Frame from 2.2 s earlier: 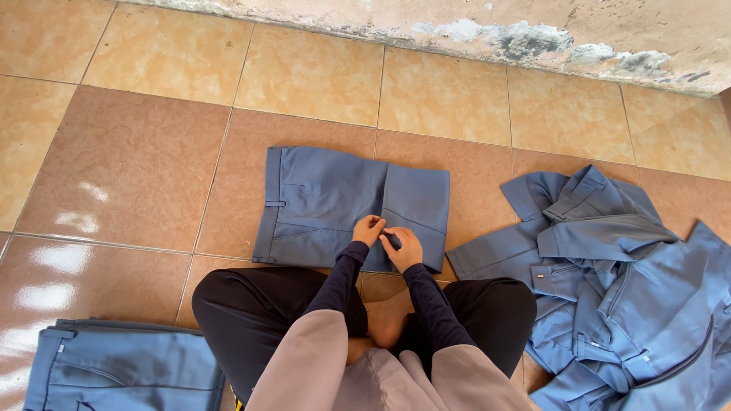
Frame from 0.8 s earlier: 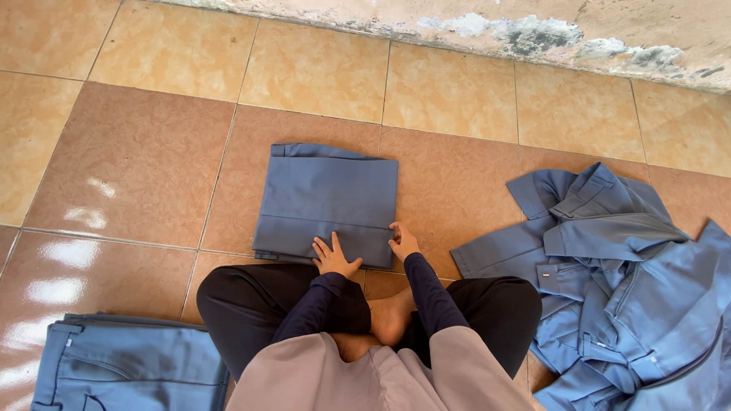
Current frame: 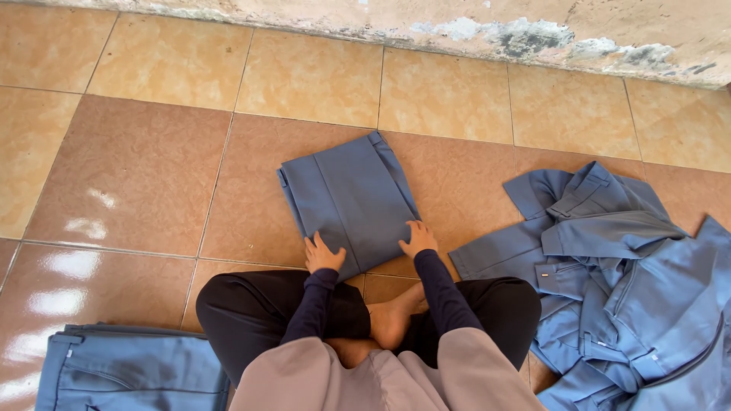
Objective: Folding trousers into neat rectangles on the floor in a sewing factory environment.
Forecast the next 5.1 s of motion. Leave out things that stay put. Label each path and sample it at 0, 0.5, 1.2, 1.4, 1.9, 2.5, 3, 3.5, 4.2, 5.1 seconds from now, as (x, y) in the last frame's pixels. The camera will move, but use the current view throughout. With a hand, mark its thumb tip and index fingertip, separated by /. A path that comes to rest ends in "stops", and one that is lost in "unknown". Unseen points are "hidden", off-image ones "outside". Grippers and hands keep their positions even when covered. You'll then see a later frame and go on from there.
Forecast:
blue trousers with flap pocket: (349, 203) (369, 208) stops
left hand: (343, 250)/(317, 230) (338, 247)/(315, 215) (333, 231)/(319, 228) (329, 237)/(319, 235) (329, 249)/(314, 240) (322, 249)/(308, 239) (316, 230)/(310, 230) (321, 220)/(312, 222) (315, 220)/(308, 225) (374, 234)/(357, 217)
right hand: (400, 242)/(407, 224) (401, 264)/(419, 249) (403, 237)/(407, 237) (399, 246)/(402, 243) (395, 255)/(398, 242) (396, 259)/(405, 242) (404, 235)/(409, 235) (400, 225)/(405, 227) (411, 229)/(415, 228) (413, 230)/(425, 212)

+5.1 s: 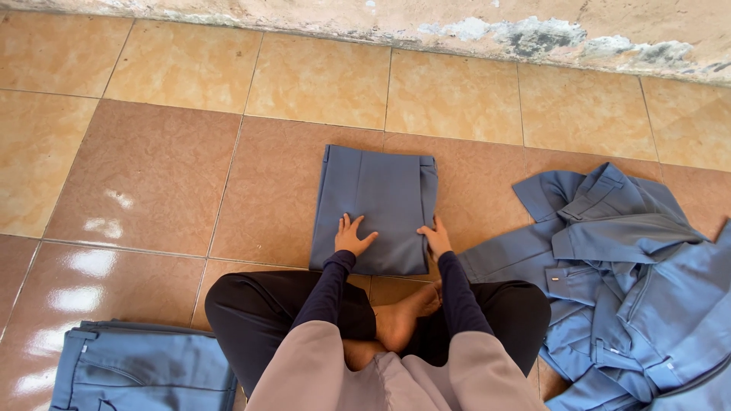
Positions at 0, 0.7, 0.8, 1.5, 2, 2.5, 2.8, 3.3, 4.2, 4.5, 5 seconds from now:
blue trousers with flap pocket: (375, 210) (429, 214) (421, 220) (384, 212) (361, 211) stops
left hand: (379, 234)/(363, 217) (379, 211)/(379, 216) (365, 211)/(363, 220) (333, 211)/(328, 215) (313, 218)/(303, 219) (320, 227)/(308, 223) (322, 227)/(306, 224) (318, 235)/(305, 233) (316, 234)/(304, 237) (316, 234)/(307, 238) (322, 208)/(307, 214)
right hand: (418, 231)/(431, 213) (387, 224)/(381, 207) (381, 229)/(377, 213) (412, 249)/(428, 227) (406, 233)/(419, 222) (393, 235)/(403, 218) (388, 233)/(398, 217) (405, 237)/(410, 238) (413, 233)/(419, 232) (420, 233)/(425, 233) (400, 218)/(419, 217)

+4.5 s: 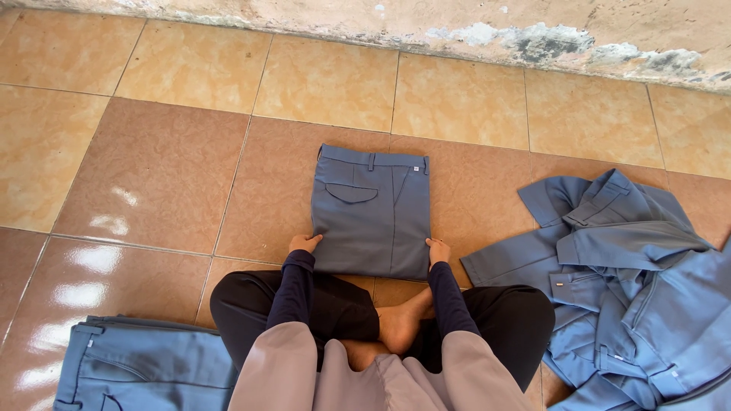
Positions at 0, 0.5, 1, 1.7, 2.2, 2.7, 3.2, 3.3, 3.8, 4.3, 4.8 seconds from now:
blue trousers with flap pocket: (371, 211) (371, 214) (376, 226) (386, 224) (378, 226) (298, 242) (174, 327) (157, 347) outside outside outside
left hand: (322, 234)/(314, 239) (329, 209)/(314, 215) (335, 213)/(322, 217) (330, 210)/(326, 210) (318, 215)/(317, 214) (223, 259)/(229, 256) (86, 402)/(97, 389) outside outside outside outside
right hand: (426, 237)/(431, 236) (407, 221)/(426, 221) (408, 222)/(420, 225) (437, 222)/(446, 219) (430, 224)/(441, 218) (355, 229)/(367, 208) (228, 284)/(232, 253) (210, 297)/(213, 267) (130, 367)/(134, 350) (197, 345)/(194, 318) (199, 334)/(205, 312)

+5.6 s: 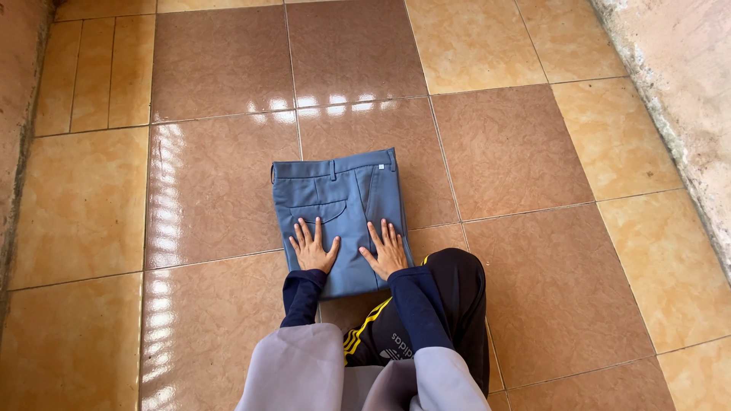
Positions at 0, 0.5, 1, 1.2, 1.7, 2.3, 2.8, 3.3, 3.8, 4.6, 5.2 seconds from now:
left hand: (340, 238)/(318, 217) (339, 238)/(318, 217) (339, 239)/(318, 218) (341, 235)/(318, 217) (396, 240)/(378, 214) (502, 271)/(495, 237) (566, 331)/(572, 294) outside/(643, 381) outside outside outside
right hand: (361, 248)/(370, 222) (361, 247)/(370, 222) (362, 249)/(371, 222) (363, 247)/(372, 221) (413, 240)/(428, 216) (526, 275)/(555, 262) (600, 354)/(636, 354) outside outside outside outside

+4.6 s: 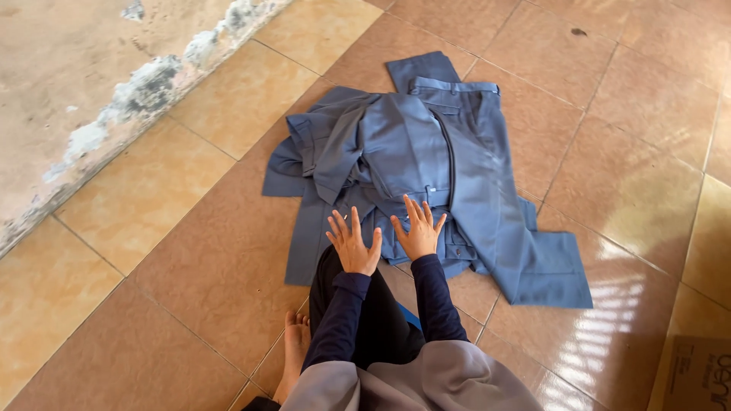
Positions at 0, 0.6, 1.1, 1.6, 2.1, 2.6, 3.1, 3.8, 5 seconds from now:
blue trousers with red inner label: (397, 148) (397, 148) (406, 150) (400, 176) (393, 205) (401, 206) (405, 221) (398, 231) (364, 230)
left hand: (379, 231)/(353, 207) (403, 236)/(383, 214) (395, 226)/(383, 215) (377, 213)/(374, 214) (290, 312)/(301, 304) (339, 268)/(336, 265) (363, 253)/(366, 245) (295, 303)/(302, 301) (334, 229)/(329, 246)
right hand: (391, 217)/(405, 196) (408, 221)/(428, 200) (421, 198)/(433, 200) (395, 254)/(396, 256) (416, 183)/(448, 167) (428, 216)/(432, 218) (407, 235)/(411, 236) (424, 196)/(424, 191) (396, 216)/(399, 212)

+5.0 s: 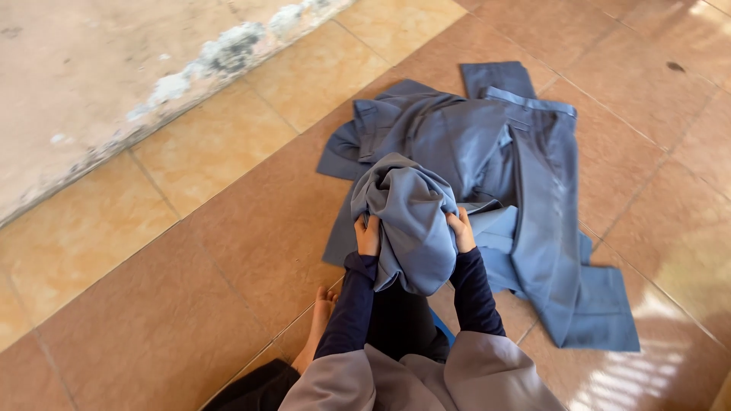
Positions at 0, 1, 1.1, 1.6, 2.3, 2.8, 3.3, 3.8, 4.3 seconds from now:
blue trousers with red inner label: (408, 223) (210, 303) (225, 302) (227, 291) (215, 289) (226, 278) (220, 295) (213, 303) (181, 326)
left hand: (379, 215)/(371, 231) (196, 325)/(181, 327) (216, 323)/(188, 333) (233, 321)/(215, 325) (225, 291)/(206, 283) (196, 344)/(181, 334) (117, 353)/(126, 334) (171, 349)/(146, 333) (166, 375)/(149, 341)
right hand: (443, 216)/(446, 213) (226, 276)/(227, 258) (253, 273)/(237, 246) (282, 296)/(265, 268) (266, 292)/(261, 283) (283, 239)/(279, 243) (279, 247)/(260, 232) (253, 303)/(242, 307) (182, 342)/(138, 324)

